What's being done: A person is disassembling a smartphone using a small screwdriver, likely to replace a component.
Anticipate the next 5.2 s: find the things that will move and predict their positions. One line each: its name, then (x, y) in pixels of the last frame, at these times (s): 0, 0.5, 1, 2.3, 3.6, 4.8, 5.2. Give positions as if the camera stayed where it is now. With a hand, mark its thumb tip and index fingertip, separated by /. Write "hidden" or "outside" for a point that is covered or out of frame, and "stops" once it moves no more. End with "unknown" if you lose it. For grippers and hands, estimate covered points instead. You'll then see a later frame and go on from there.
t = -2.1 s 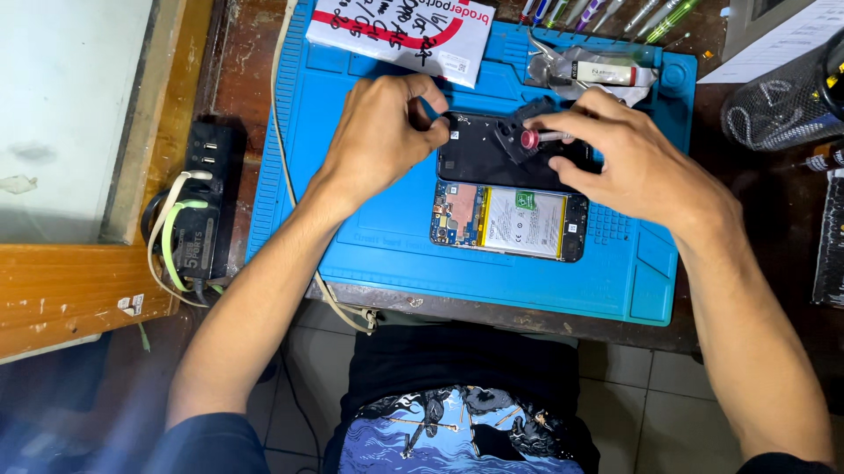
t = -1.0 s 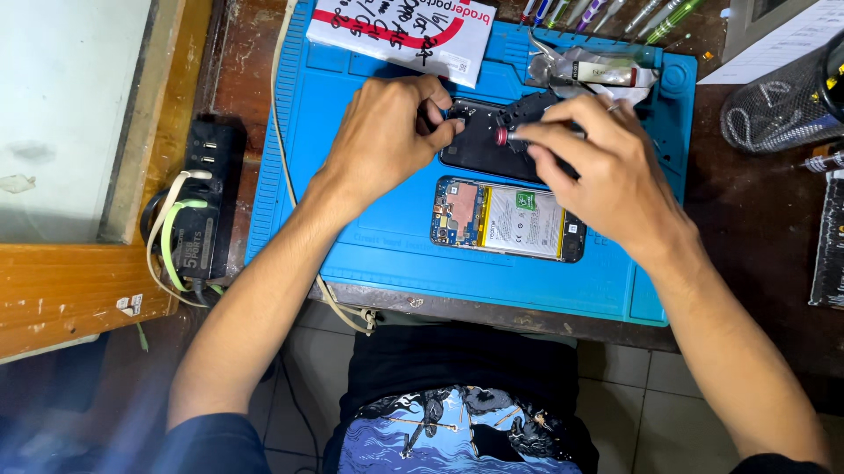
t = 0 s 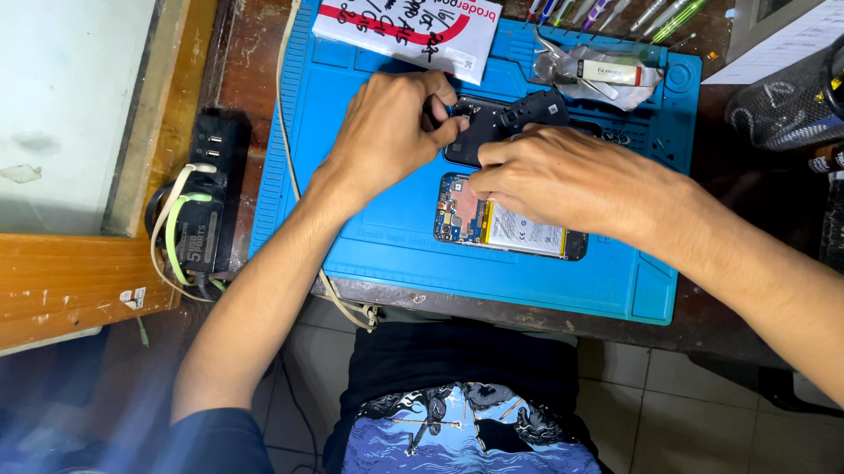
opened smartphone body: (510, 220) (510, 220) (510, 220) (510, 215) (493, 207) (510, 149) (505, 155)
silver phone battery with yellow edges: (525, 229) (525, 229) (525, 229) (530, 215) (521, 205) (536, 132) (529, 134)
left hand: (459, 124)/(450, 111) (458, 124)/(450, 111) (458, 124)/(450, 111) (476, 215)/(433, 189) (488, 139)/(514, 173) (493, 150)/(539, 132) (485, 145)/(533, 147)
right hand: (498, 190)/(472, 200) (488, 189)/(467, 207) (487, 181)/(505, 188) (525, 253)/(536, 187) (497, 228)/(533, 185) (500, 164)/(499, 197) (507, 166)/(500, 199)

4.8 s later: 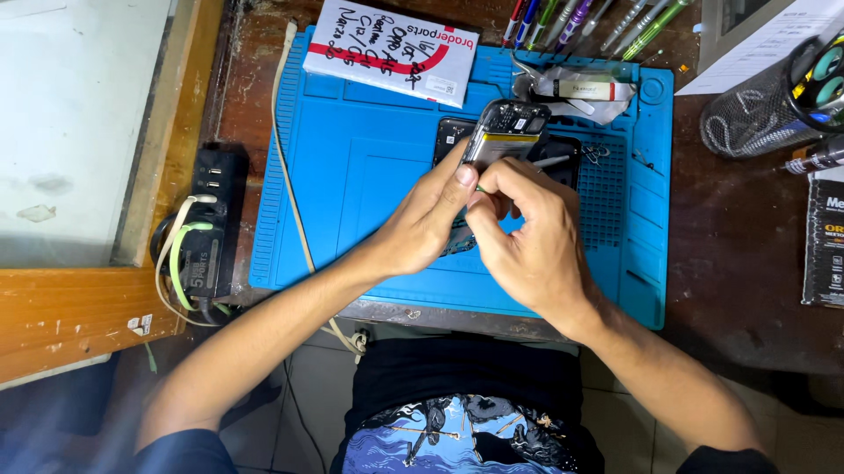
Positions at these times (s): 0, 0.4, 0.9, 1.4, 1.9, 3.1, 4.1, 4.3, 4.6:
opened smartphone body: (485, 169) (483, 174) (482, 182) (473, 178) (474, 175) (458, 186) stops
silver phone battery with yellow edges: (496, 155) (494, 158) (489, 172) (489, 159) (487, 171) (488, 191) (525, 194) (525, 188) (524, 187)
left hand: (469, 171)/(513, 152) (462, 166)/(510, 165) (457, 162)/(513, 166) (458, 157)/(507, 143) (443, 167)/(466, 217) (439, 142)/(516, 159) (473, 160)/(481, 147) (477, 167)/(484, 157) (474, 168)/(484, 158)
right hand: (476, 184)/(477, 214) (483, 185)/(479, 216) (488, 184)/(486, 216) (458, 191)/(473, 217) (451, 201)/(459, 239) (478, 199)/(496, 249) (560, 196)/(576, 239) (550, 190)/(570, 234) (522, 183)/(550, 174)

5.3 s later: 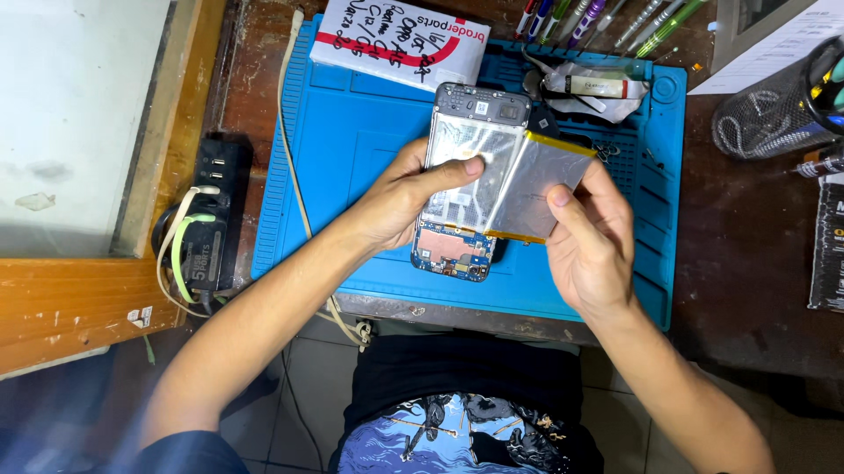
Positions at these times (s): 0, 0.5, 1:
silver phone battery with yellow edges: (539, 187) (546, 199) (546, 207)
left hand: (487, 158)/(492, 145) (500, 176)/(503, 157) (490, 182)/(499, 160)

